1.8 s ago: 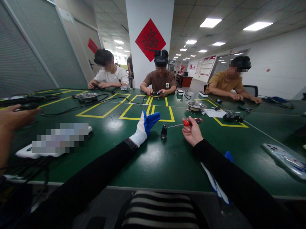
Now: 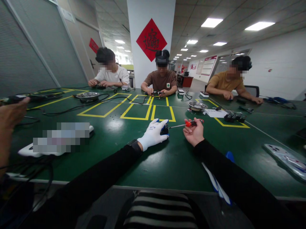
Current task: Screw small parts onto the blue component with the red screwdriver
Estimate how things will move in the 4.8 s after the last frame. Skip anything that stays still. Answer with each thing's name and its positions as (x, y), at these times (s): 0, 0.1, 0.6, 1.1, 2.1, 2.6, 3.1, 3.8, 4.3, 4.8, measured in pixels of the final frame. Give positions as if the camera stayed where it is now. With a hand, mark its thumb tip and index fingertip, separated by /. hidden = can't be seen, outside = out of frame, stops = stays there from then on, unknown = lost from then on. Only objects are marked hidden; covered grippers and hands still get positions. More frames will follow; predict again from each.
red and black screwdriver: (190, 123) (191, 124) (192, 124) (192, 124) (193, 124) (193, 124) (193, 124) (195, 122) (195, 123) (199, 121)
left hand: (169, 137)/(169, 121) (170, 138)/(167, 119) (169, 137)/(168, 121) (169, 137)/(170, 123) (171, 138)/(165, 116) (171, 137)/(164, 118) (170, 139)/(164, 118) (170, 138)/(168, 125) (170, 134)/(168, 127) (170, 133)/(167, 130)

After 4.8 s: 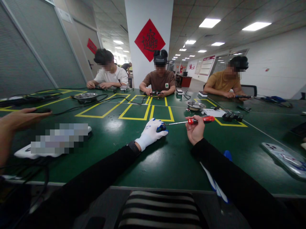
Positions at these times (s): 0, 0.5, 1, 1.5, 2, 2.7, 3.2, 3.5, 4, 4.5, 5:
red and black screwdriver: (196, 120) (172, 136) (170, 141) stops
left hand: (168, 132)/(165, 130) (168, 132)/(165, 129) (169, 135)/(164, 127) (167, 136)/(165, 129) (167, 136)/(164, 129) (166, 137)/(167, 126) (166, 137)/(166, 128) (166, 137)/(166, 128) (166, 136)/(165, 128) (166, 136)/(165, 126) (166, 136)/(165, 122)
right hand: (195, 116)/(193, 119) (173, 136)/(167, 135) (170, 132)/(167, 132) (167, 133)/(166, 133) (167, 133)/(165, 134) (165, 133)/(164, 134) (166, 133)/(166, 134) (166, 133)/(166, 134) (167, 132)/(166, 133) (174, 124)/(172, 126) (174, 135)/(168, 135)

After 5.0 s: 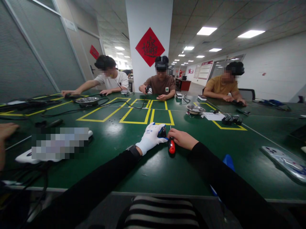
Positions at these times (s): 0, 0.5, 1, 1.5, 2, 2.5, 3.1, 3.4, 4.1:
red and black screwdriver: (172, 145) (187, 117) (191, 123) (184, 122) (183, 119) (185, 114) (184, 111) (185, 109) (191, 110)
left hand: (167, 140)/(165, 126) (168, 140)/(166, 128) (168, 137)/(163, 135) (167, 138)/(163, 135) (168, 138)/(163, 135) (168, 138)/(164, 134) stops
right hand: (174, 139)/(168, 139) (180, 123)/(180, 120) (180, 127)/(178, 125) (174, 128)/(172, 125) (173, 127)/(175, 122) (175, 123)/(177, 123) (175, 127)/(178, 120) (179, 124)/(179, 115) (180, 123)/(180, 116)

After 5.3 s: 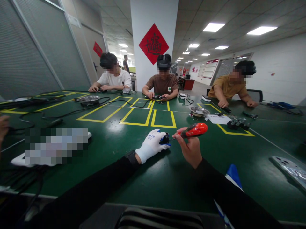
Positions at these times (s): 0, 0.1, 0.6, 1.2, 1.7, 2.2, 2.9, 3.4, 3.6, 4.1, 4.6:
red and black screwdriver: (191, 132) (191, 132) (192, 131) (189, 129) (191, 128) (193, 129) (191, 129) (192, 140) (193, 139) (215, 138) (200, 138)
left hand: (169, 146)/(167, 138) (170, 146)/(167, 139) (170, 145)/(168, 141) (170, 144)/(168, 141) (170, 144)/(168, 142) (171, 144)/(168, 141) (171, 144)/(168, 141) (170, 146)/(168, 138) (171, 146)/(168, 139) (170, 147)/(166, 128) (171, 147)/(166, 141)
right hand: (177, 135)/(175, 137) (177, 136)/(175, 137) (178, 135)/(177, 135) (179, 134)/(177, 129) (184, 131)/(181, 125) (184, 132)/(186, 124) (183, 132)/(183, 122) (176, 139)/(178, 141) (177, 138)/(179, 140) (200, 128)/(199, 130) (190, 128)/(190, 127)

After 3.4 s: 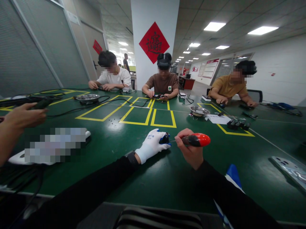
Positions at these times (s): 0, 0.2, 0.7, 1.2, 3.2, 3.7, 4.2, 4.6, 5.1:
red and black screwdriver: (192, 140) (193, 138) (216, 137) (200, 138) (192, 137) (192, 137) (192, 137) (191, 135) (186, 132)
small black component: (165, 139) (165, 139) (164, 139) (164, 139) (114, 120) (114, 117) (114, 115) (148, 123) (169, 142)
left hand: (170, 145)/(168, 137) (171, 145)/(168, 138) (170, 146)/(166, 127) (171, 146)/(166, 141) (103, 110)/(110, 110) unknown
right hand: (177, 138)/(178, 140) (178, 137)/(179, 139) (200, 127)/(199, 129) (191, 127)/(190, 127) (181, 130)/(182, 130) (181, 130)/(182, 130) (181, 130)/(182, 130) (181, 130)/(182, 131) (177, 128)/(177, 130)

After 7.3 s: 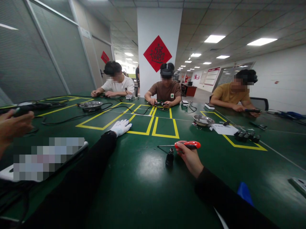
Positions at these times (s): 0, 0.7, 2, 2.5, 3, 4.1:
left hand: (131, 125)/(130, 123) (143, 136)/(143, 130) unknown

